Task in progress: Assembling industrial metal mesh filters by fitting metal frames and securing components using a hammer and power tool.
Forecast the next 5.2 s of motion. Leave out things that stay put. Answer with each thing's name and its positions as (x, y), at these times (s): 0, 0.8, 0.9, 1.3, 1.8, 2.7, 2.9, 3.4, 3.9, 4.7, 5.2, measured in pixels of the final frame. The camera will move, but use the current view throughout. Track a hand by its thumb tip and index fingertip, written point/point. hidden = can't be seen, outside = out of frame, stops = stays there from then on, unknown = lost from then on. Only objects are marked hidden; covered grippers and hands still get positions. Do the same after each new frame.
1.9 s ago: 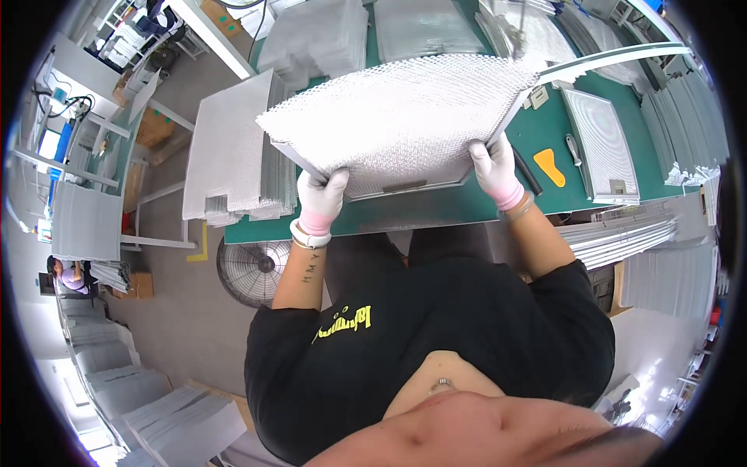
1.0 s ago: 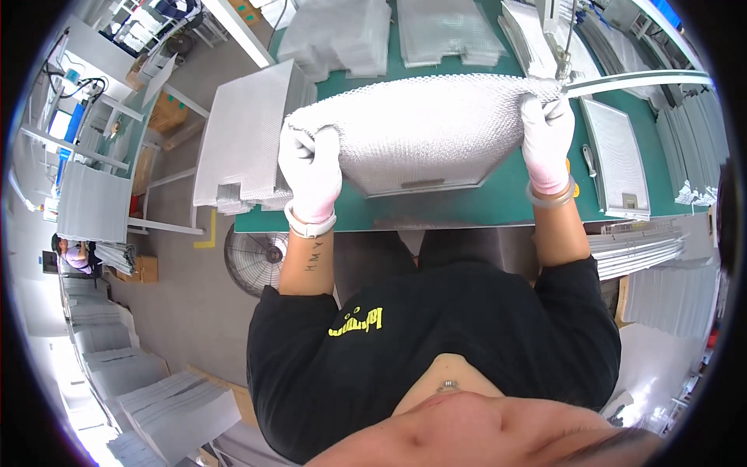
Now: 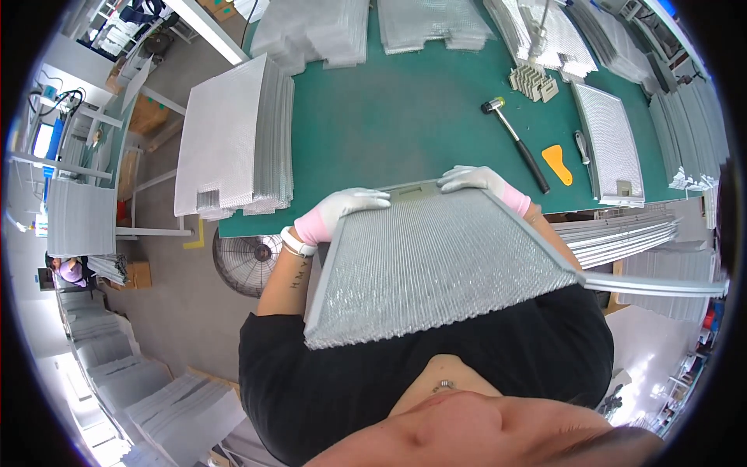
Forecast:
framed metal mesh filter: (426, 257) (301, 131) (279, 167) (280, 213) (273, 218) (273, 156) (310, 85) (412, 139) (432, 254) (414, 136) (438, 243)
left hand: (374, 231)/(388, 205) (334, 125)/(332, 109) (322, 111)/(341, 98) (284, 128)/(301, 111) (291, 127)/(314, 114) (273, 135)/(278, 122) (268, 143)/(271, 119) (294, 143)/(289, 127) (347, 274)/(394, 241) (319, 173)/(317, 173) (365, 288)/(362, 289)
right hand: (463, 208)/(445, 192) (405, 209)/(359, 153) (377, 237)/(323, 197) (401, 197)/(394, 163) (398, 205)/(383, 193) (396, 181)/(379, 161) (436, 148)/(437, 113) (511, 106)/(497, 89) (525, 281)/(537, 275) (535, 127)/(518, 121) (469, 176)/(480, 152)

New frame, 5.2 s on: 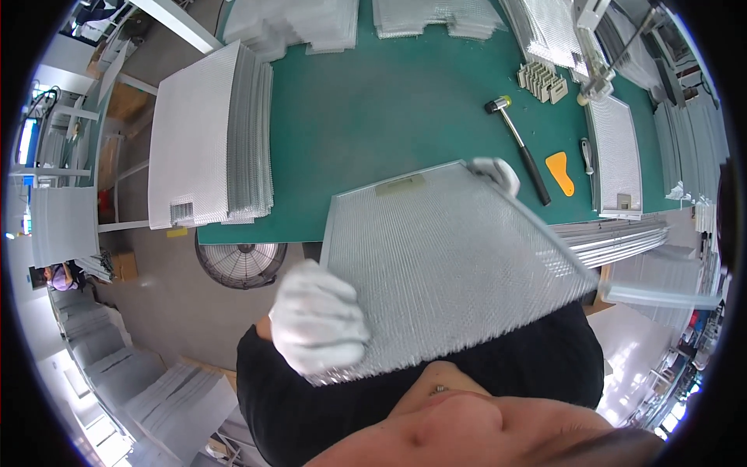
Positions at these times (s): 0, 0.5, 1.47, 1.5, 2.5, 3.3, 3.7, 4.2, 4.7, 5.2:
framed metal mesh filter: (432, 269) (392, 122) (433, 262) (432, 267) (421, 171) (394, 186) (380, 171) (377, 171) (384, 182) (374, 178)
left hand: (354, 330)/(351, 332) (291, 149)/(279, 127) (345, 358)/(362, 330) (347, 355)/(355, 328) (305, 165)/(307, 146) (307, 144)/(208, 133) (299, 121)/(243, 109) (276, 116)/(245, 101) (273, 125)/(245, 99) (261, 126)/(235, 103)
right hand: (469, 185)/(483, 160) (438, 163)/(469, 129) (598, 271)/(537, 259) (611, 263)/(542, 257) (568, 129)/(529, 96) (465, 132)/(403, 119) (458, 126)/(361, 103) (452, 123)/(365, 93) (361, 127)/(292, 101) (347, 121)/(271, 117)

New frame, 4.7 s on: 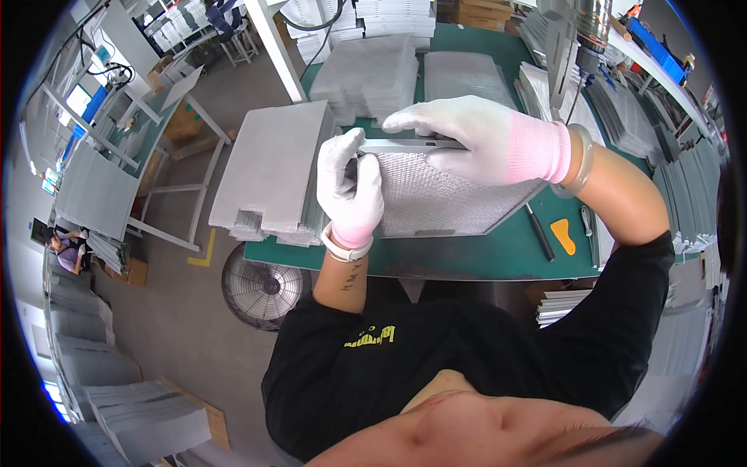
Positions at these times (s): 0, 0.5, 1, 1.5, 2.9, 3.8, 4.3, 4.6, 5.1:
framed metal mesh filter: (438, 196) (432, 192) (430, 195) (430, 196) (431, 212) (444, 213) (417, 177) stops
black-handled mallet hammer: (537, 228) (537, 228) (537, 228) (537, 228) (537, 228) (537, 228) (537, 228) (530, 218) (641, 205)
left hand: (364, 156)/(354, 131) (356, 154)/(347, 132) (363, 161)/(333, 127) (371, 162)/(347, 129) (380, 192)/(375, 179) (384, 169)/(382, 156) (510, 207)/(503, 185) (521, 200)/(502, 195) (517, 194)/(508, 177)
right hand: (432, 155)/(398, 133) (424, 151)/(383, 139) (434, 152)/(383, 142) (425, 157)/(386, 151) (388, 176)/(387, 153) (398, 171)/(393, 152) (513, 219)/(509, 195) (529, 222)/(533, 207) (628, 245)/(636, 193)

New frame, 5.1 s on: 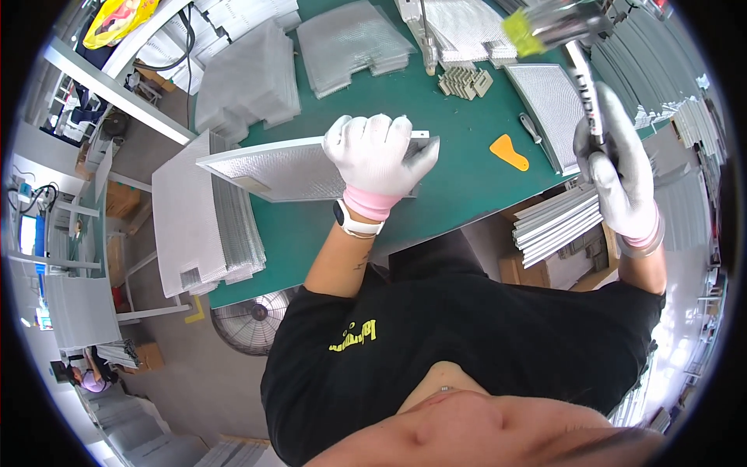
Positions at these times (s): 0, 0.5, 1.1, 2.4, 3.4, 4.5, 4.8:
framed metal mesh filter: (309, 169) (307, 171) (311, 171) (409, 140) (303, 179) (442, 260) (450, 262)
black-handled mallet hammer: (589, 105) (488, 150) (470, 161) stops
power screwdriver with screw feeder: (420, 23) (420, 23) (398, 9) (305, 71) (367, 35) (375, 86) (368, 129)
left hand: (428, 140)/(406, 126) (426, 141)/(409, 129) (427, 143)/(413, 153) (429, 142)/(429, 135) (422, 172)/(416, 167) (423, 246)/(411, 238) (429, 249)/(427, 228)
right hand: (586, 161)/(577, 93) (522, 183)/(491, 141) unknown

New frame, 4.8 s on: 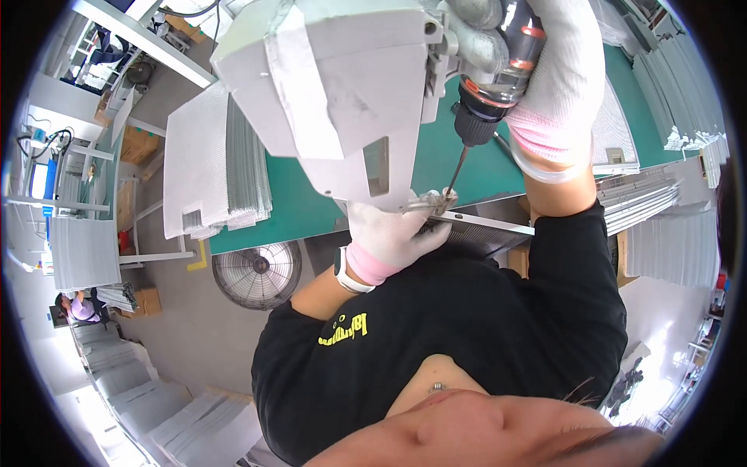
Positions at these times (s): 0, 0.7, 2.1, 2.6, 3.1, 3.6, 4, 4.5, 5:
framed metal mesh filter: (461, 236) (480, 241) (395, 135) (548, 156) (599, 111) stops
power screwdriver with screw feeder: (391, 82) (414, 123) (488, 2) outside outside stops
notched metal mesh sheet: (196, 161) (196, 161) (196, 161) (196, 161) (193, 152) (301, 86) (363, 134) stops
notched metal mesh sheet: (266, 24) (266, 24) (266, 24) (266, 24) (266, 24) (266, 24) (266, 24) (244, 32) (258, 43)
left hand: (441, 220)/(441, 197) (458, 236)/(457, 216) (410, 37)/(385, 30) (243, 192)/(205, 182) (186, 192)/(180, 192) (341, 201)/(306, 174) (374, 182)/(356, 157) (363, 176)/(345, 142) (295, 164)/(295, 135)
right hand: outside (505, 86)/(413, 34) (447, 22)/outside (633, 171)/(635, 154) (626, 160)/(630, 160) (514, 125)/(516, 100) (392, 112)/(377, 100) (273, 15)/(276, 4) (375, 19)/outside

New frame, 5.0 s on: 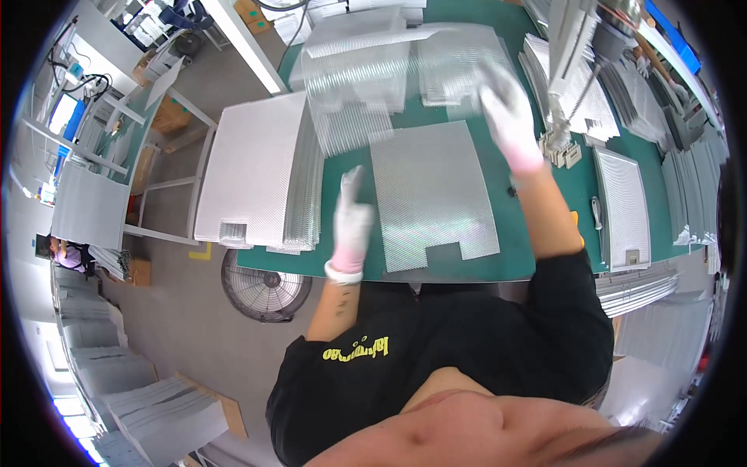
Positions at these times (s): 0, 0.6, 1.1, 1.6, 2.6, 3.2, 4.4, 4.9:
notched metal mesh sheet: (391, 82) (434, 186) (432, 191) (433, 191) (439, 190) (439, 190) (439, 190) hidden
notched metal mesh sheet: (578, 93) (578, 93) (578, 93) (578, 93) (579, 93) (497, 47) (435, 153) (431, 187)
left hand: (364, 205)/(365, 171) (401, 238)/(367, 204) (404, 237)/(372, 203) (403, 238)/(371, 203) (397, 237)/(379, 202) (387, 252)/(373, 221) (399, 233)/(381, 217) (399, 234)/(375, 212)
right hand: (484, 91)/(482, 64) (488, 238)/(491, 215) (481, 239)/(484, 216) (483, 240)/(487, 217) (531, 61)/(531, 63) (512, 55)/(511, 49) (505, 225)/(534, 182) (485, 228)/(501, 189)

